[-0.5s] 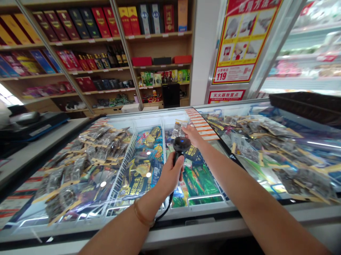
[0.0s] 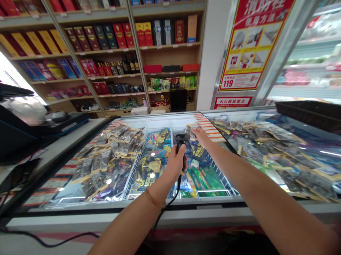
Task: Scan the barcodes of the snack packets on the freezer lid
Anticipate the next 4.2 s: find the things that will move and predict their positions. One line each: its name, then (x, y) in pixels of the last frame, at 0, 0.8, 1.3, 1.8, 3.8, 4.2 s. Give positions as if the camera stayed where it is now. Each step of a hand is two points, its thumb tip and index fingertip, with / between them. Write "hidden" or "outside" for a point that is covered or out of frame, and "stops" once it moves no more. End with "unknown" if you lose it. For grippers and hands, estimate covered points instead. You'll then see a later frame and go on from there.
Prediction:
black corded barcode scanner: (181, 144) (94, 152) (169, 141) (184, 144) (172, 144) (105, 154)
clear snack packet with tan edges: (191, 132) (137, 132) hidden hidden hidden hidden
clear snack packet with tan edges: hidden hidden hidden (243, 151) (186, 132) (137, 130)
left hand: (186, 142)/(183, 151) (97, 151)/(100, 160) (172, 141)/(170, 150) (187, 147)/(185, 154) (176, 146)/(175, 155) (106, 155)/(111, 163)
right hand: (189, 128)/(194, 132) (135, 126)/(137, 126) unknown

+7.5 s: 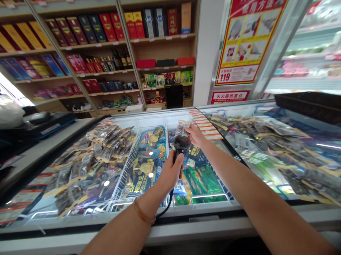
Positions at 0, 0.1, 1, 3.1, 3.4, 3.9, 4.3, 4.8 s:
black corded barcode scanner: (181, 146) (181, 146) (134, 150) (177, 143) (177, 144) (179, 147) (175, 146) (175, 146)
clear snack packet with tan edges: (183, 129) (183, 129) (174, 132) hidden hidden hidden hidden hidden
clear snack packet with tan edges: hidden hidden hidden hidden hidden (288, 162) (267, 148) (250, 133)
left hand: (184, 153)/(182, 157) (185, 152)/(182, 158) (136, 149)/(139, 160) (180, 147)/(178, 156) stops
right hand: (182, 127)/(186, 127) (182, 127)/(186, 127) (173, 129)/(181, 131) unknown

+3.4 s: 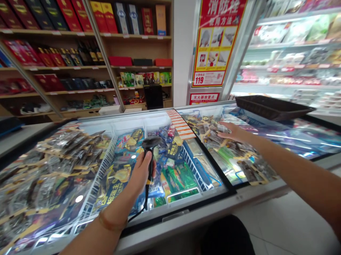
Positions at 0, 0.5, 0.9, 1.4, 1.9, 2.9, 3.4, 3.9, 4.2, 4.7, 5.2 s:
black corded barcode scanner: (150, 148) (151, 150) (148, 150) (148, 150) (148, 148) (156, 149) (157, 149) (126, 146) (22, 160) outside (115, 148)
clear snack packet with tan edges: hidden (243, 153) (229, 143) (214, 132) (163, 133) (163, 130) (162, 129) (157, 132) (89, 139) (48, 153) hidden
left hand: (153, 151)/(152, 159) (153, 152)/(153, 161) (150, 151)/(150, 160) (151, 152)/(151, 161) (151, 152)/(151, 160) (159, 156)/(159, 161) (159, 156)/(159, 161) (124, 145)/(132, 156) (19, 158)/(40, 168) outside (114, 145)/(121, 156)
right hand: (218, 135)/(219, 124) (237, 165)/(248, 144) (225, 152)/(234, 135) (210, 130)/(212, 127) (160, 136)/(164, 131) (162, 127)/(163, 129) (162, 127)/(162, 131) (153, 130)/(155, 132) (93, 137)/(97, 132) (57, 153)/(57, 151) (170, 129)/(169, 130)

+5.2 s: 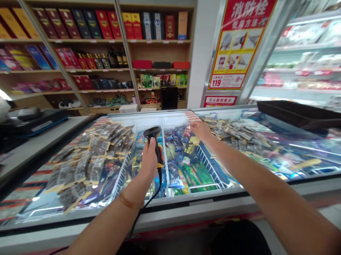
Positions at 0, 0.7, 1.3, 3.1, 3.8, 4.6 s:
black corded barcode scanner: (153, 137) (168, 139) (170, 140) (177, 141) (106, 152) (155, 138)
clear snack packet with tan edges: hidden (192, 137) (184, 134) (191, 130) (130, 114) hidden
left hand: (155, 135)/(156, 145) (173, 140)/(170, 148) (174, 141)/(172, 150) (182, 145)/(179, 151) (108, 152)/(114, 162) (160, 137)/(158, 146)
right hand: (191, 128)/(190, 128) (199, 139)/(193, 138) (185, 140)/(188, 131) (191, 126)/(192, 128) (130, 117)/(133, 116) (185, 128)/(183, 128)

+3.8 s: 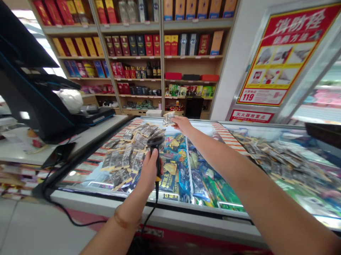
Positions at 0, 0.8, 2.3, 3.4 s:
black corded barcode scanner: (155, 147) (193, 143) (207, 149) (178, 138)
left hand: (158, 147)/(158, 156) (199, 143)/(194, 151) (211, 154)/(205, 159) (181, 139)/(179, 147)
right hand: (169, 120)/(171, 120) (216, 138)/(214, 138) (207, 138)/(206, 137) unknown

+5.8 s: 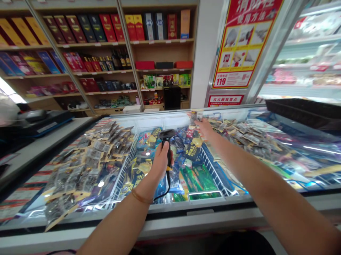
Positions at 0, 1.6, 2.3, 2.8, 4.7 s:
black corded barcode scanner: (167, 139) (181, 142) (181, 141) (151, 135) (175, 138)
clear snack packet with tan edges: (196, 119) (184, 126) (185, 126) (185, 129) hidden
left hand: (170, 140)/(169, 148) (184, 148)/(180, 153) (182, 148)/(180, 152) (153, 136)/(155, 146) (178, 140)/(177, 148)
right hand: (194, 122)/(195, 120) (184, 125)/(183, 122) (186, 125)/(185, 121) (184, 126)/(185, 126) (233, 137)/(239, 132)

